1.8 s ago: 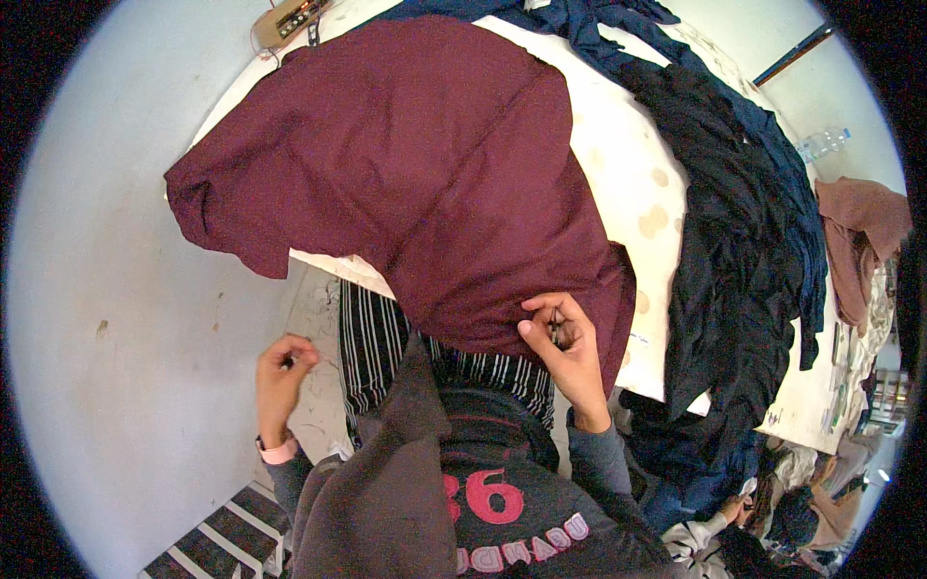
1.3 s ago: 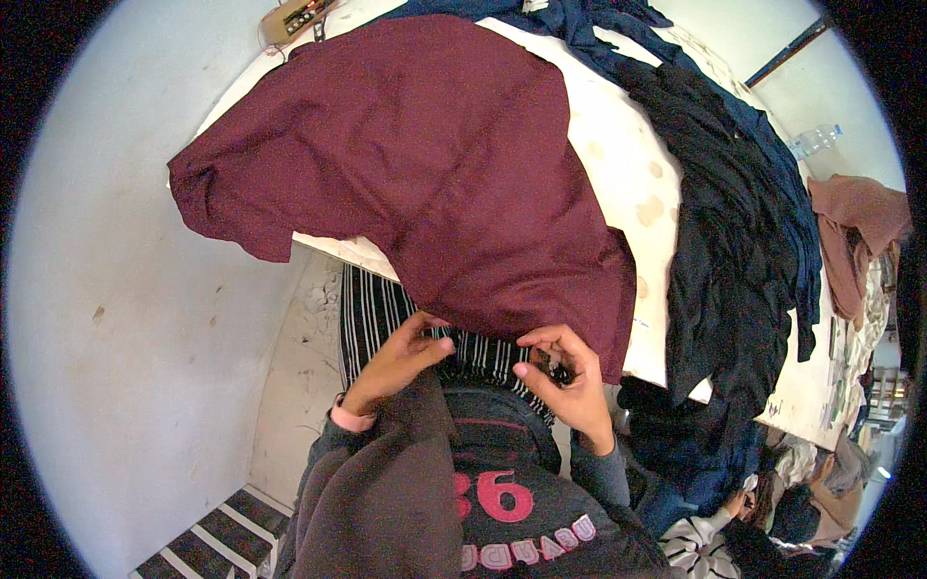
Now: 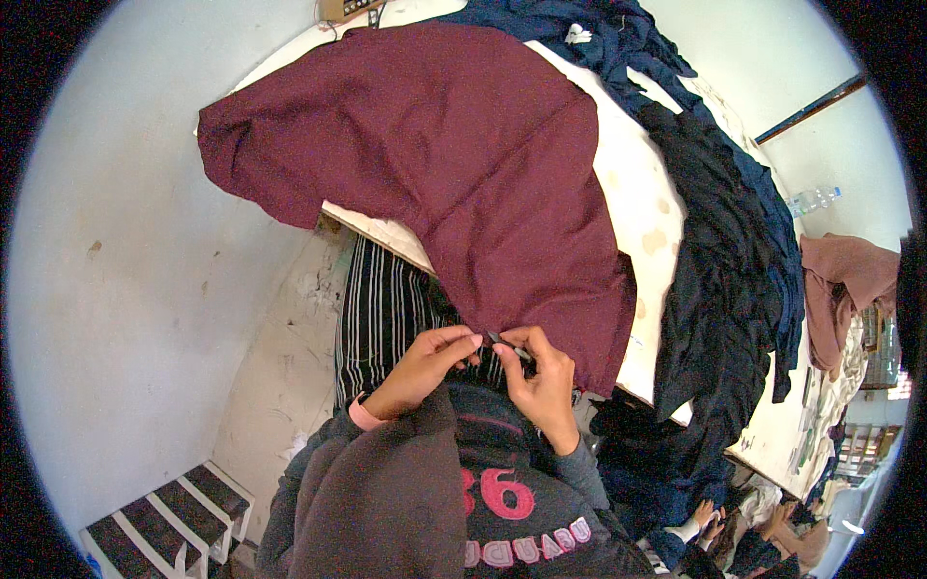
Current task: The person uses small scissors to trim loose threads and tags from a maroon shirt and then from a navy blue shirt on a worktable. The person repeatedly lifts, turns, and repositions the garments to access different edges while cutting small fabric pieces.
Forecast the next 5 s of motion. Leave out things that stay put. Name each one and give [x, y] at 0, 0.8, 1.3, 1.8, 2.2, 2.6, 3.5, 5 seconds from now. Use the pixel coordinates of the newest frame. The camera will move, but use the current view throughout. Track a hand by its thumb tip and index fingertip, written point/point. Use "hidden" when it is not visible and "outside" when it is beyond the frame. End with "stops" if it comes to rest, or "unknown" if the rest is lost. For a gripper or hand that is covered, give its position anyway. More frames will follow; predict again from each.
maroon shirt: [442, 174] [464, 178] [458, 180] [455, 173] [452, 175] [466, 139] [412, 140] [429, 132]
small thread scissors: [510, 349] [532, 369] [522, 380] [525, 378] [595, 376] [569, 318] [579, 332] [550, 310]
left hand: [475, 339]/[486, 349] [493, 377]/[496, 374] [496, 379]/[495, 378] [486, 379]/[481, 381] [492, 360]/[491, 359] [495, 273]/[502, 287] [239, 237]/[239, 236] [493, 275]/[496, 235]
right hand: [500, 346]/[511, 337] [523, 375]/[533, 356] [522, 384]/[524, 368] [527, 381]/[530, 358] [562, 367]/[573, 335] [560, 324]/[578, 308] [540, 341]/[574, 312] [522, 323]/[554, 294]

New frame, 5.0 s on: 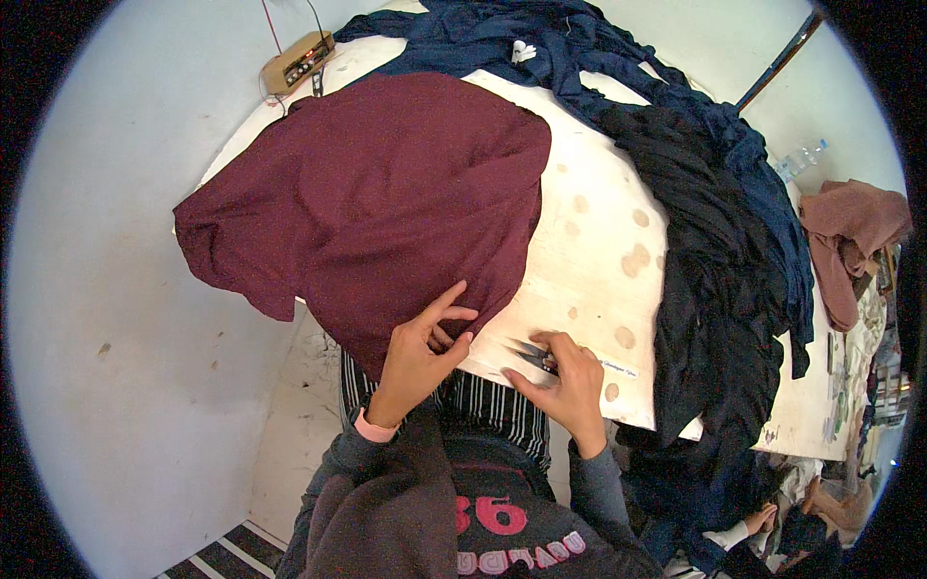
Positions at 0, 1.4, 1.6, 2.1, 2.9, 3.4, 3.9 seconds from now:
maroon shirt: [384, 203] [416, 236] [412, 226] [439, 240] [573, 458] hidden hidden
small thread scissors: [536, 356] [606, 339] [604, 328] hidden hidden hidden hidden
left hand: [471, 334]/[468, 293] [448, 352]/[444, 330] [320, 232]/[289, 202] [416, 280]/[402, 233] [412, 300]/[419, 251] [446, 213]/[443, 169] [453, 197]/[444, 156]
right hand: [509, 373]/[539, 339] [592, 328]/[597, 317] [586, 323]/[607, 302] [560, 323]/[591, 277] [598, 518]/[596, 503] [609, 434]/[602, 428] [508, 107]/[517, 55]

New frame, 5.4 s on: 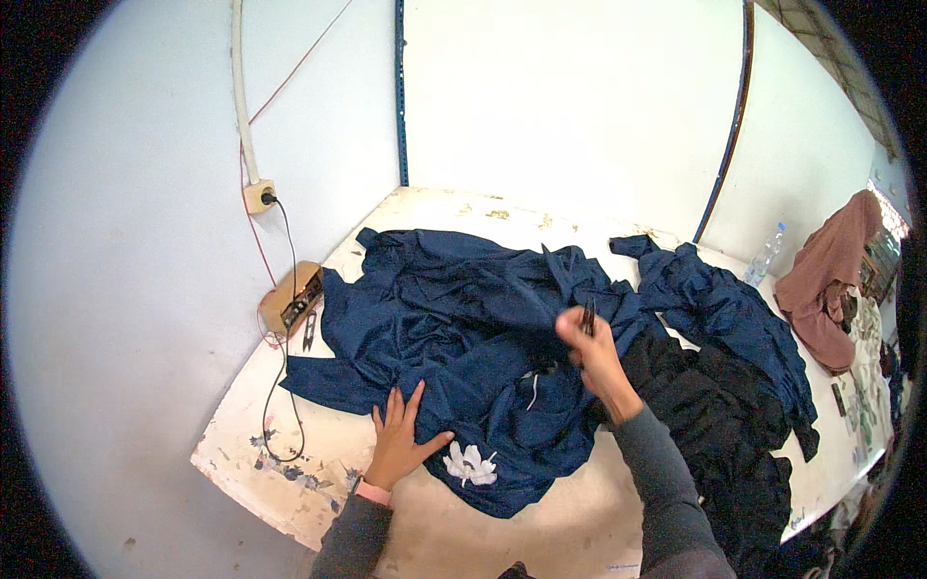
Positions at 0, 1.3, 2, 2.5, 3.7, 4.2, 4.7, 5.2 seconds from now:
small thread scissors: [588, 320] outside hidden hidden hidden hidden [537, 551] outside
navy blue shirt: [463, 347] [440, 532] [429, 480] [429, 448] [481, 324] [496, 413] [476, 444] [479, 478]
right hand: [552, 333]/[556, 338] outside [423, 520]/[415, 508] [601, 366]/[587, 335] [562, 344]/[546, 326] [658, 496]/[648, 414] [533, 554]/[528, 537] outside

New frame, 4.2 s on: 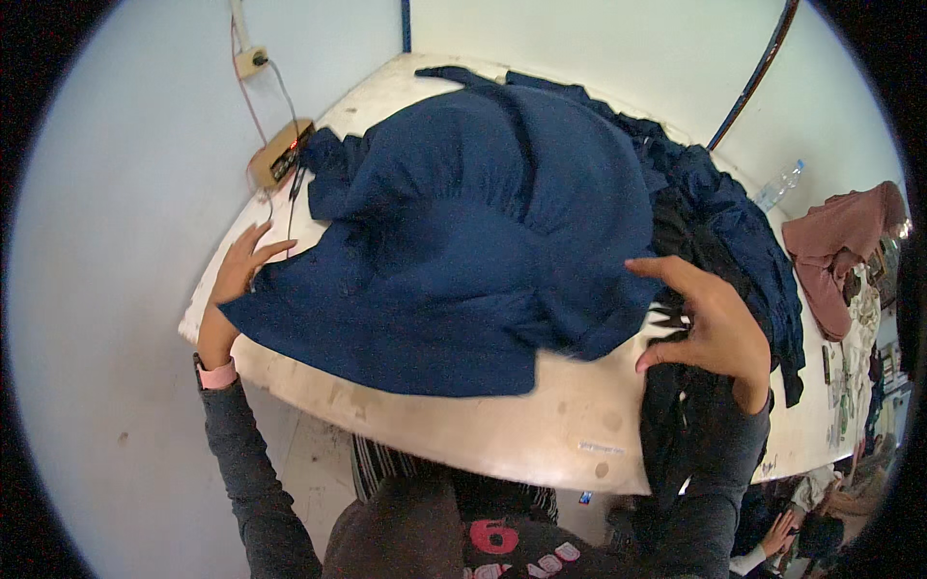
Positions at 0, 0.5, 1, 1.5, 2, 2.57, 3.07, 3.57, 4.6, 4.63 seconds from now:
small thread scissors: hidden [511, 414] [537, 493] [499, 454] [466, 467] [448, 437] [455, 442] [446, 447] stops
navy blue shirt: [478, 239] [458, 268] [456, 298] [467, 305] [469, 298] [467, 292] [468, 290] [472, 295] [462, 302] [460, 303]
left hand: [269, 288]/[279, 244] [408, 451]/[412, 434] [403, 425]/[415, 396] [417, 439]/[398, 404] [423, 455]/[406, 419] [424, 458]/[401, 419] [426, 455]/[409, 420] [404, 451]/[411, 423] [417, 455]/[416, 428] [418, 455]/[416, 428]
right hand: [644, 362]/[640, 263] [507, 417]/[503, 396] [527, 488]/[521, 468] [484, 456]/[487, 439] [460, 482]/[458, 456] [460, 445]/[451, 430] [467, 447]/[457, 429] [465, 457]/[452, 438] stops

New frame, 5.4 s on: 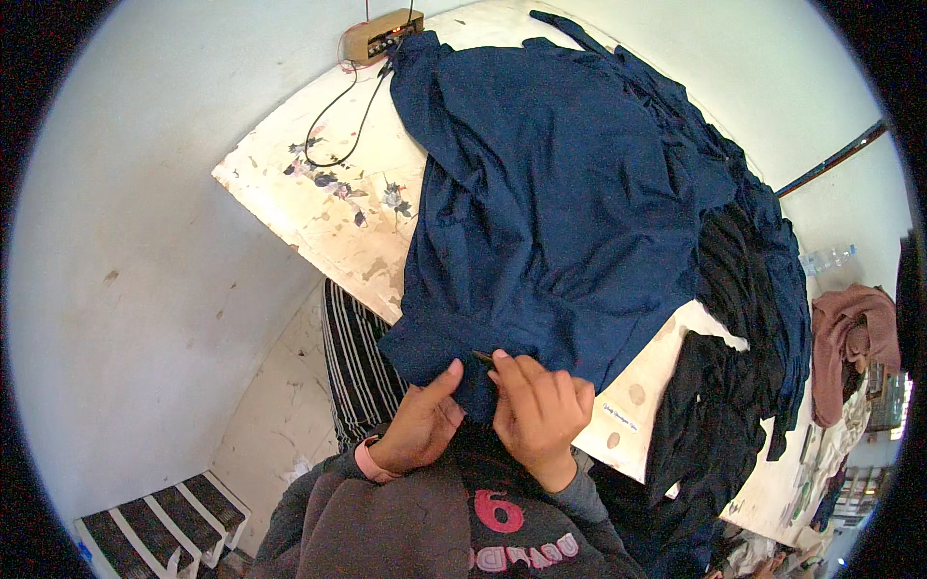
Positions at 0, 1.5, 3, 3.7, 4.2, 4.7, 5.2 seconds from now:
small thread scissors: [487, 359] [543, 371] [523, 436] [516, 379] [494, 364] [502, 360] [495, 411]
navy blue shirt: [550, 210] [553, 213] [551, 219] [565, 219] [573, 215] [567, 226] [558, 227]
left hand: [461, 368]/[468, 339] [462, 357]/[476, 321] [401, 328]/[409, 290] [429, 379]/[403, 289] [442, 399]/[432, 309] [405, 388]/[437, 316] [419, 376]/[446, 319]
right hand: [501, 374]/[505, 354] [542, 379]/[552, 356] [526, 405]/[520, 391] [497, 388]/[517, 357] [480, 369]/[492, 347] [480, 365]/[495, 341] [470, 406]/[456, 384]

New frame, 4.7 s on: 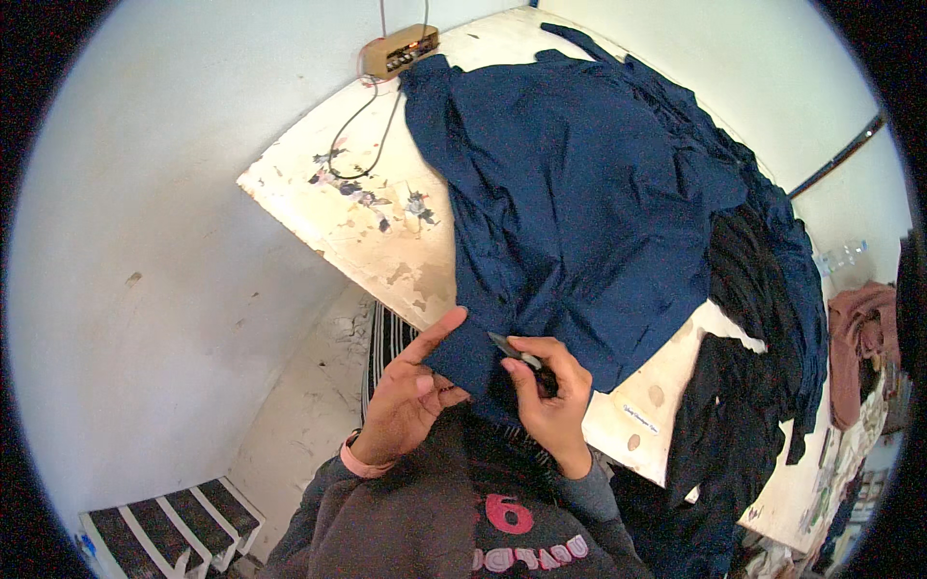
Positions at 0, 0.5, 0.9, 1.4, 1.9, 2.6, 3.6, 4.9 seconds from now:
small thread scissors: [521, 358] [515, 408] [509, 449] [507, 396] [498, 396] [491, 395] [516, 369] hidden
navy blue shirt: [579, 224] [571, 226] [575, 217] [573, 217] [572, 217] [570, 219] [567, 221] [537, 200]
left hand: [427, 383]/[458, 315] [440, 372]/[466, 319] [461, 360]/[463, 312] [469, 369]/[468, 315] [466, 371]/[466, 314] [455, 371]/[454, 313] [433, 362]/[451, 340] [299, 243]/[319, 216]
right hand: [500, 363]/[514, 339] [490, 404]/[476, 381] [490, 459]/[499, 425] [525, 411]/[523, 384] [518, 408]/[515, 384] [503, 408]/[507, 382] [499, 375]/[510, 354] [597, 288]/[611, 268]

